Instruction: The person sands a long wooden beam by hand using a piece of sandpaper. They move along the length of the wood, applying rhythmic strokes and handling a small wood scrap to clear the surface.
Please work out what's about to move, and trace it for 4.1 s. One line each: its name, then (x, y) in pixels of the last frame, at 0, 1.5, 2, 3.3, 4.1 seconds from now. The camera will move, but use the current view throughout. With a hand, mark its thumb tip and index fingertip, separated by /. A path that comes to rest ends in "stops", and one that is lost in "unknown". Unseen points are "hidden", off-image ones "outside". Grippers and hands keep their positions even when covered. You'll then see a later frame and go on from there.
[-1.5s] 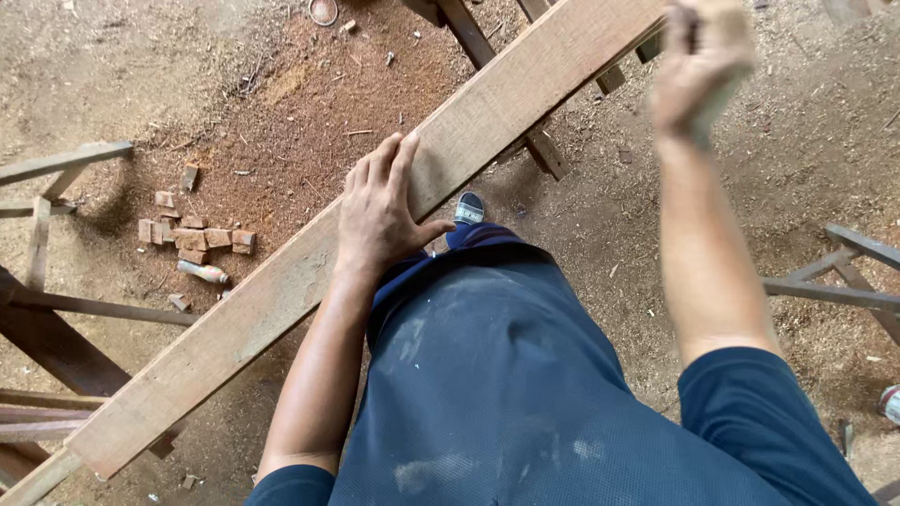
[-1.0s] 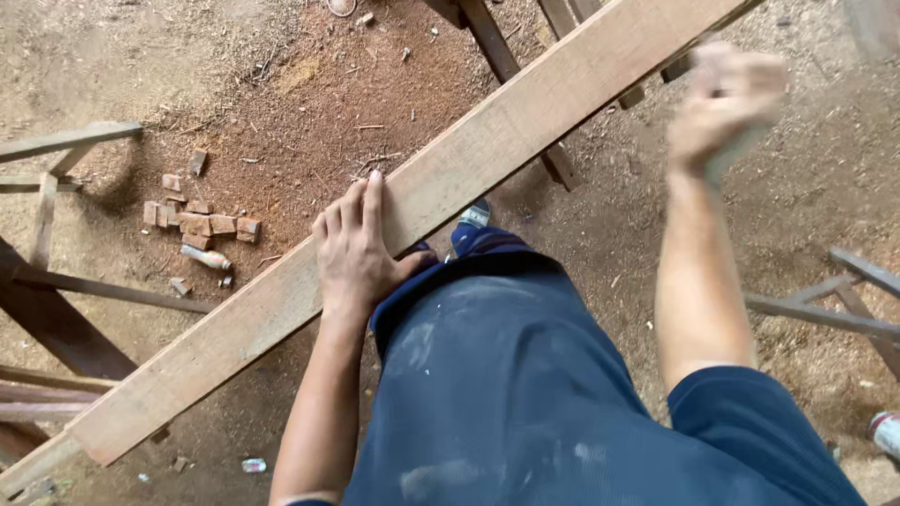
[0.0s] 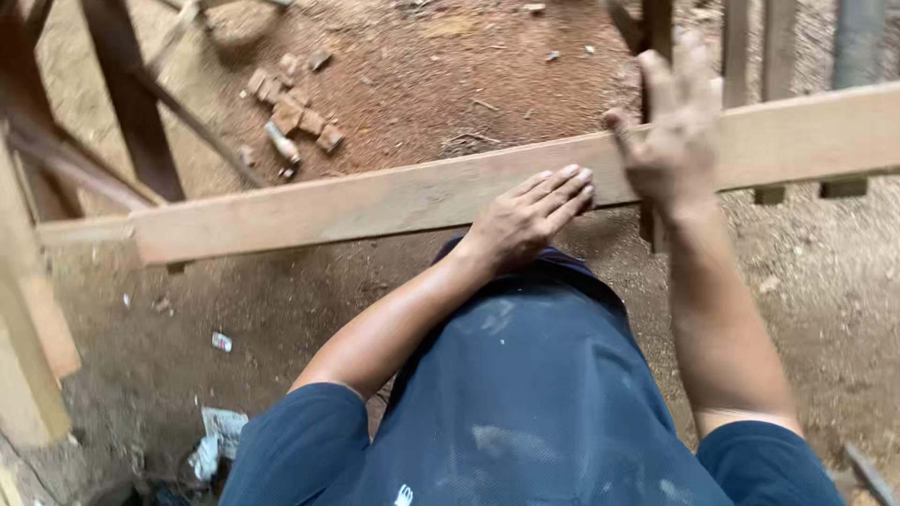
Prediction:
small folded piece of sandpaper: (585, 197) (338, 169) (352, 182) (378, 173) (411, 175)
left hand: (550, 218)/(575, 188) (364, 177)/(376, 175) (368, 173)/(372, 168) (392, 185)/(372, 168) (393, 178)/(399, 178)
right hand: (616, 107)/(653, 64) (536, 196)/(523, 100) (544, 182)/(524, 91) (555, 174)/(534, 80) (556, 170)/(533, 77)

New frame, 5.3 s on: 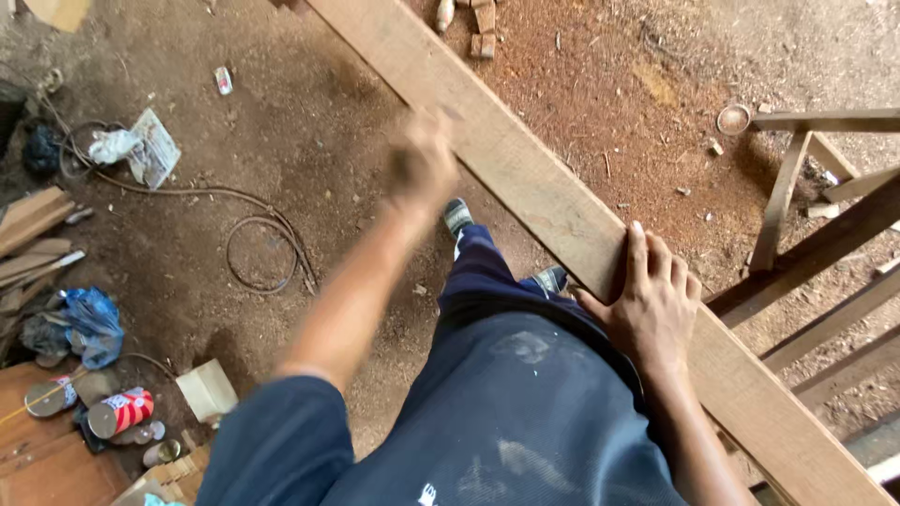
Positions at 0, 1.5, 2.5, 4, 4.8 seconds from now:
long wooden beam: (605, 256) (605, 256) (532, 187) (556, 176) (572, 248)
small folded piece of sandpaper: (442, 121) (387, 6) (311, 31) (462, 99) hidden
left hand: (458, 141)/(462, 145) (434, 79)/(436, 71) (329, 46)/(321, 42) (493, 143)/(501, 138) (507, 294)/(540, 294)
right hand: (572, 295)/(642, 224) (568, 293)/(636, 224) (519, 233)/(575, 155) (501, 196)/(577, 112) (648, 355)/(668, 340)

